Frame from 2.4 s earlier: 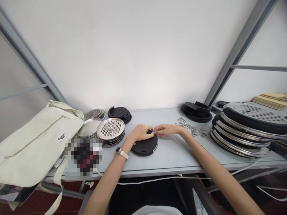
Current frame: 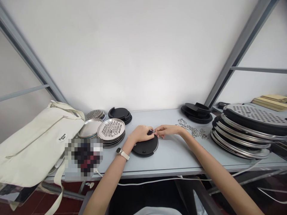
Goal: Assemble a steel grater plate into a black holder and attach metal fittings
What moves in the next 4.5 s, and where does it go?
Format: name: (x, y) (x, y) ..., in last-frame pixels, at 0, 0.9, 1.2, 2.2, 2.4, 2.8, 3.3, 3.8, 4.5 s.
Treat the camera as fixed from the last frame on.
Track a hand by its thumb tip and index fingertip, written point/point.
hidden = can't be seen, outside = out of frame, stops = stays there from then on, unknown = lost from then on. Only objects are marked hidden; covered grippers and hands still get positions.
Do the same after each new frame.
round black holder with steel grater plate: (145, 144) (145, 144) (145, 144) (145, 144) (145, 144) (144, 145) (144, 150) stops
small metal clip fitting: (154, 132) (154, 132) (154, 132) (154, 132) (155, 132) (155, 135) (155, 138) stops
left hand: (153, 134)/(153, 132) (153, 135)/(153, 132) (154, 135)/(154, 132) (153, 135)/(155, 133) (153, 136)/(155, 133) (152, 136)/(152, 135) (154, 142)/(155, 136) (154, 142)/(159, 137) (154, 142)/(159, 133)
right hand: (156, 134)/(160, 138) (156, 134)/(159, 138) (156, 134)/(159, 138) (157, 134)/(161, 137) (156, 134)/(160, 138) (157, 136)/(161, 140) (158, 139)/(161, 145) (158, 141)/(159, 146) (158, 140)/(159, 145)

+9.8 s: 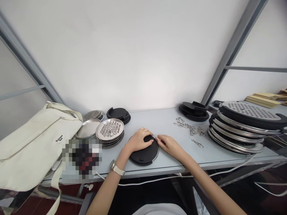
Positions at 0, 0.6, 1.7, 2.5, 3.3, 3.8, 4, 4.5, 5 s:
round black holder with steel grater plate: (143, 150) (143, 149) (143, 143) (143, 144) (143, 144) (143, 143) stops

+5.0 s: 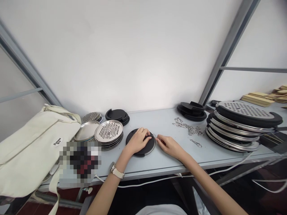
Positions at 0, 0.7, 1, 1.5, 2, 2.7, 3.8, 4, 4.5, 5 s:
left hand: (151, 137)/(150, 137) (153, 141)/(152, 138) (153, 140)/(154, 135) stops

